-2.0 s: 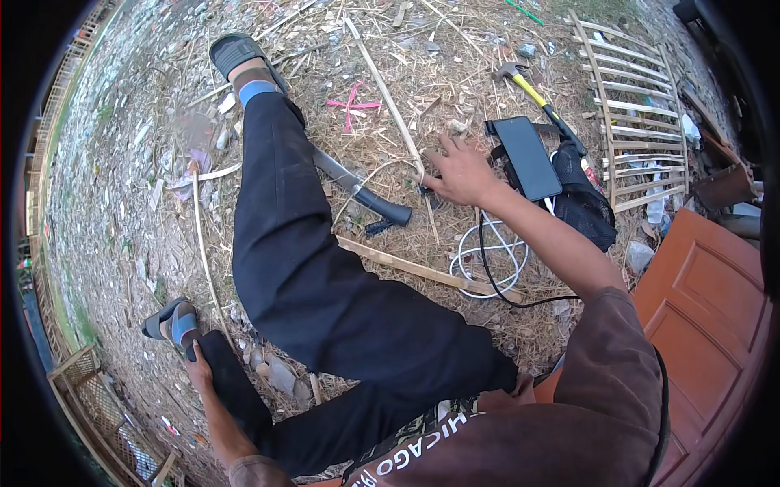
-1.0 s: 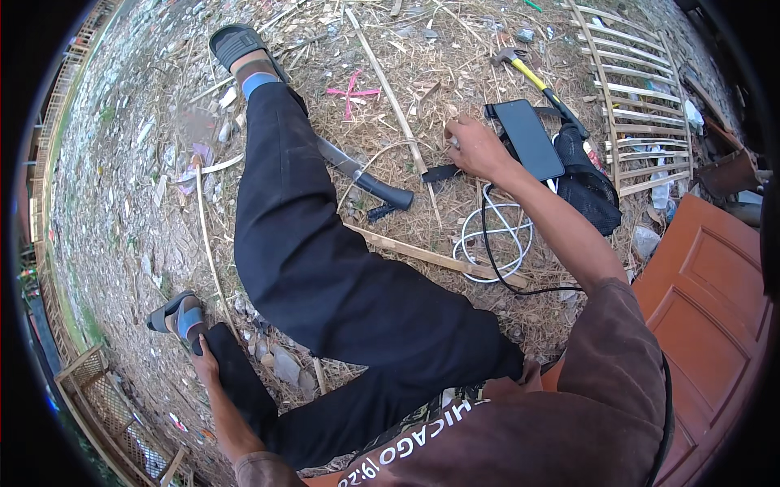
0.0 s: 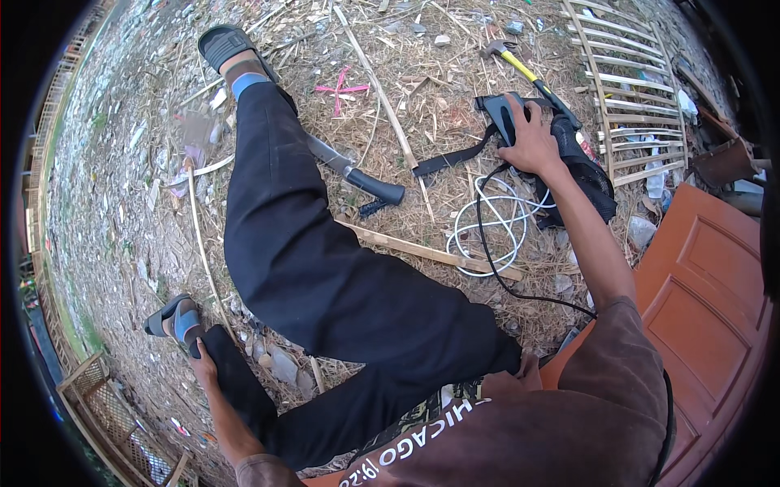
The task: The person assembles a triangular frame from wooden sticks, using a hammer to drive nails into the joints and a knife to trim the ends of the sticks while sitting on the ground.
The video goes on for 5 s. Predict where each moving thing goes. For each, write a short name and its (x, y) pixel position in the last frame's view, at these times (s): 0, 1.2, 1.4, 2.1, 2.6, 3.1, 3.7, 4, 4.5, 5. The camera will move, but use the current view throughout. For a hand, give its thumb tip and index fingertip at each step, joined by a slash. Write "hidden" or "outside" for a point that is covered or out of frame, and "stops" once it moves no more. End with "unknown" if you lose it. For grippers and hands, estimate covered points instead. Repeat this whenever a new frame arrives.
black smartphone: (511, 119) (540, 110) (490, 120) hidden hidden hidden hidden hidden hidden hidden
small white and blue plastic cup: hidden hidden hidden hidden hidden hidden hidden hidden (265, 412) (285, 424)
left hand: (197, 338)/(192, 355) (197, 338)/(190, 355) (199, 346)/(193, 365) (202, 340)/(196, 358) (202, 336)/(198, 355) (203, 337)/(197, 357) (202, 335)/(199, 356) (213, 350)/(199, 353) (265, 412)/(258, 414) (250, 393)/(248, 396)
right hand: (504, 151)/(510, 93) (530, 139)/(547, 79) (491, 149)/(499, 92) (284, 88)/(279, 67) (295, 178)/(281, 173) (315, 127)/(310, 124) (293, 193)/(270, 187) (305, 200)/(288, 198) (323, 155)/(314, 156) (339, 151)/(332, 151)

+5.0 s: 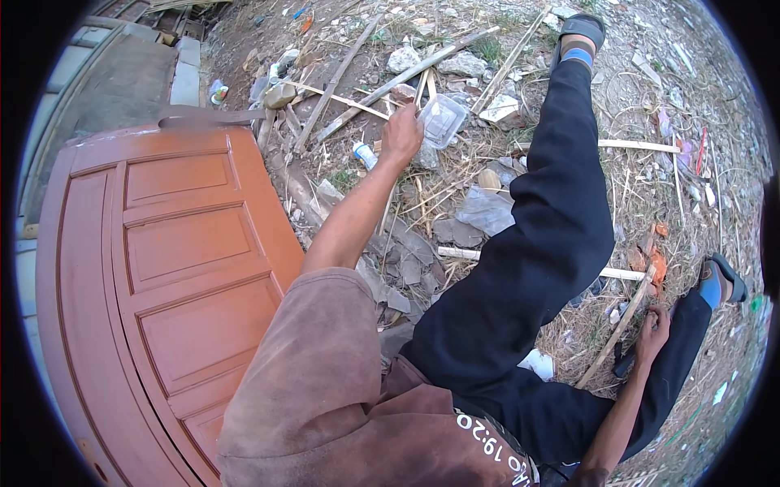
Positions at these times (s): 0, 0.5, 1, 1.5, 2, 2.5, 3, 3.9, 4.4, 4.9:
large knife with black handle: (624, 363) (624, 363) (624, 363) (624, 363) (624, 363) (624, 363) (624, 363) (657, 338) (651, 339) (654, 332)
clear plastic container: (440, 121) (439, 119) (446, 122) (447, 127) (443, 124) (459, 133) hidden hidden hidden hidden
left hand: (419, 121)/(413, 115) (425, 127)/(427, 111) (432, 144)/(431, 135) (435, 144)/(436, 133) (433, 140)/(425, 135) (478, 63)/(473, 56) (644, 268)/(645, 262) (640, 264)/(640, 261) (644, 268)/(645, 263) (648, 268)/(646, 260)
right hand: (651, 316)/(653, 309) (650, 317)/(650, 311) (648, 316)/(649, 311) (647, 316)/(648, 311) (647, 315)/(648, 309) (678, 305)/(681, 297) (694, 358)/(696, 352) (646, 339)/(653, 341) (647, 339)/(649, 331) (639, 344)/(657, 333)

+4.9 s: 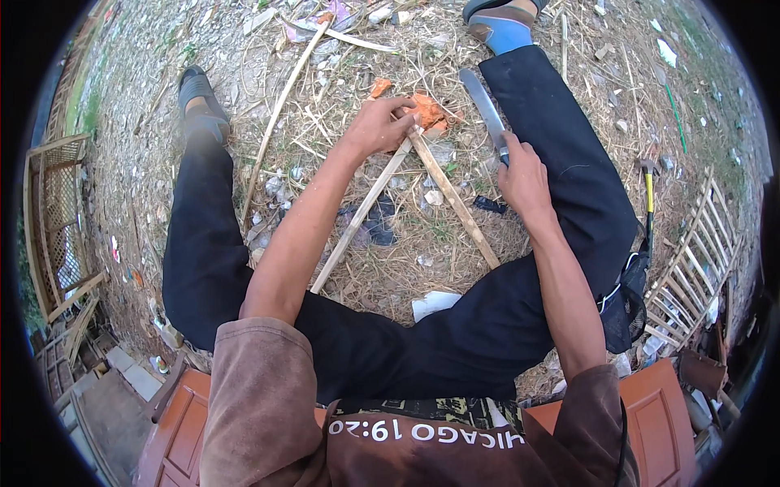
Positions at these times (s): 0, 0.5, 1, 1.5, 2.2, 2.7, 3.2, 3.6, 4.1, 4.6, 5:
claw hammer with yellow and black handle: (650, 207) (650, 207) (650, 207) (651, 206) (685, 158) (485, 138) (481, 173) (464, 183) (458, 187) (449, 182) (435, 181)
small metal nail: hidden hidden hidden hidden (396, 100) (395, 101) (417, 126) stops
left hand: (418, 120)/(413, 116) (422, 129)/(406, 128) (419, 125)/(409, 125) (393, 104)/(391, 101) (396, 99)/(386, 77) (396, 99)/(385, 79) (411, 128)/(410, 119) (411, 130)/(410, 123) (414, 131)/(411, 121) (415, 130)/(399, 105) (415, 131)/(396, 109)
right hand: (507, 165)/(508, 134) (598, 107)/(599, 99) (654, 181)/(658, 176) (641, 214)/(652, 213) (664, 149)/(665, 146) (478, 151)/(481, 144) (474, 176)/(479, 163) (467, 184)/(471, 162) (465, 186)/(468, 164) (460, 180)/(463, 157) (451, 180)/(452, 155)

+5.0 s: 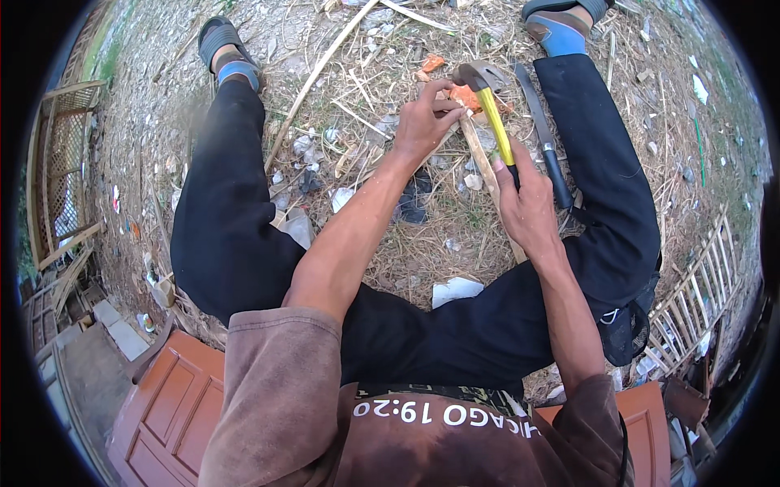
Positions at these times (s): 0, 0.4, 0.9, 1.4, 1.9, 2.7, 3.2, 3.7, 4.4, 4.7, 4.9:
claw hammer with yellow and black handle: (508, 158) (509, 161) (504, 169) (527, 169) (509, 166) (510, 179) (503, 160) (508, 148) stops
pale flat wooden stick: hidden hidden hidden hidden hidden (442, 136) (445, 119) (451, 112) stops
tan flat wooden stick: (490, 180) (490, 180) (490, 180) (490, 180) (490, 180) (492, 182) (492, 159) stops
left hand: (462, 112)/(448, 87) (462, 114)/(446, 92) (463, 112)/(446, 92) (462, 113)/(449, 98) (468, 123)/(447, 92) (438, 151)/(426, 142) (441, 133)/(429, 128) (444, 131)/(445, 118) (445, 122)/(444, 118) stops
right hand: (500, 166)/(504, 141) (502, 167)/(506, 143) (503, 175)/(506, 149) (520, 173)/(526, 152) (502, 172)/(507, 149) (495, 195)/(513, 176) (494, 174)/(509, 159) (495, 164)/(507, 146) stops

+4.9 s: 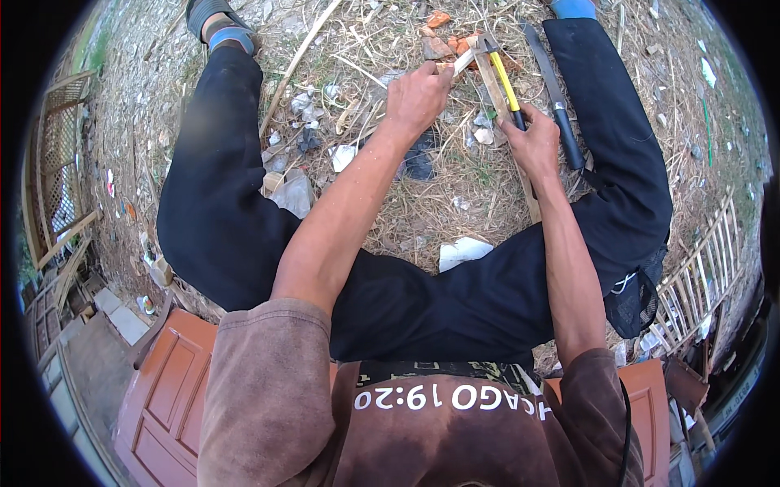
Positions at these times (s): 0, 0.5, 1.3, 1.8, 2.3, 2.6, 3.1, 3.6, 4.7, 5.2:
claw hammer with yellow and black handle: (514, 107) (516, 106) (512, 105) (512, 107) (514, 105) (512, 105) (500, 94) (504, 77) (504, 98) (502, 97)
tan flat wooden stick: (502, 111) (503, 112) (498, 112) (499, 112) (501, 113) (502, 113) (490, 98) (493, 81) (492, 102) (490, 98)
left hand: (450, 79)/(448, 76) (490, 77)/(472, 40) (494, 80)/(464, 39) (493, 83)/(465, 40) (491, 81)/(467, 44) (453, 90)/(452, 67) (457, 79)/(449, 58) (456, 78)/(447, 59) (462, 85)/(453, 65) (460, 84)/(450, 66)
right hand: (504, 121)/(514, 108) (502, 118)/(513, 106) (495, 118)/(508, 105) (499, 121)/(514, 105) (499, 122)/(514, 106) (501, 120)/(514, 107) (491, 108)/(503, 100) (491, 91)/(507, 94) (490, 106)/(506, 114) (488, 104)/(504, 111)

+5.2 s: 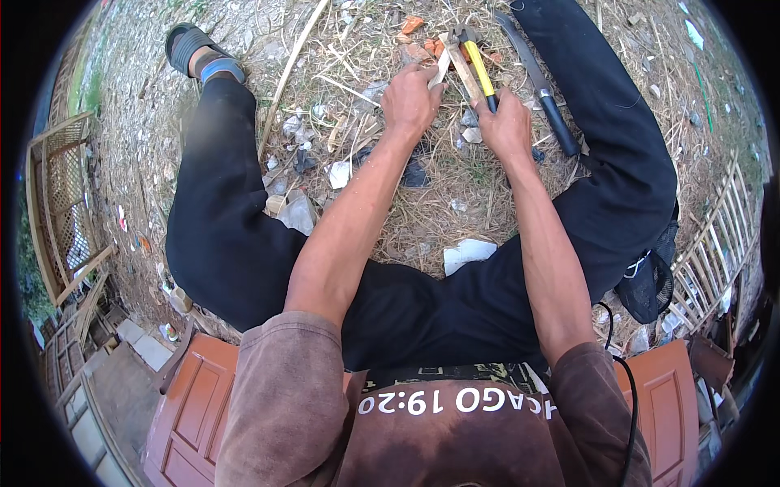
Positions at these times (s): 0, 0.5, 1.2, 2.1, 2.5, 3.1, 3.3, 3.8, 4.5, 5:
claw hammer with yellow and black handle: (489, 93) (491, 92) (513, 85) (515, 69) (521, 77) (506, 92) (513, 87) (536, 89) (530, 92) (529, 93)
pale flat wooden stick: (440, 68) (412, 142) (444, 63) (444, 60) (450, 58) (409, 142) (404, 148) stops
tan flat wooden stick: (475, 96) (478, 98) (495, 132) (495, 132) (495, 132) (493, 122) (494, 126) stops
left hand: (445, 86)/(433, 69) (459, 77)/(435, 55) (484, 80)/(451, 44) (483, 79)/(440, 33) (485, 78)/(417, 33) (457, 54)/(415, 32) (427, 48)/(420, 32) (431, 53)/(428, 43) (426, 44)/(422, 35) (415, 1)/outside
right hand: (475, 102)/(492, 107) (478, 103)/(495, 102) (507, 93)/(514, 86) (511, 80)/(518, 74) (517, 86)/(524, 81) (488, 114)/(510, 102) (492, 105)/(511, 100) (511, 105)/(527, 109) (504, 107)/(518, 111) (505, 107)/(516, 109)

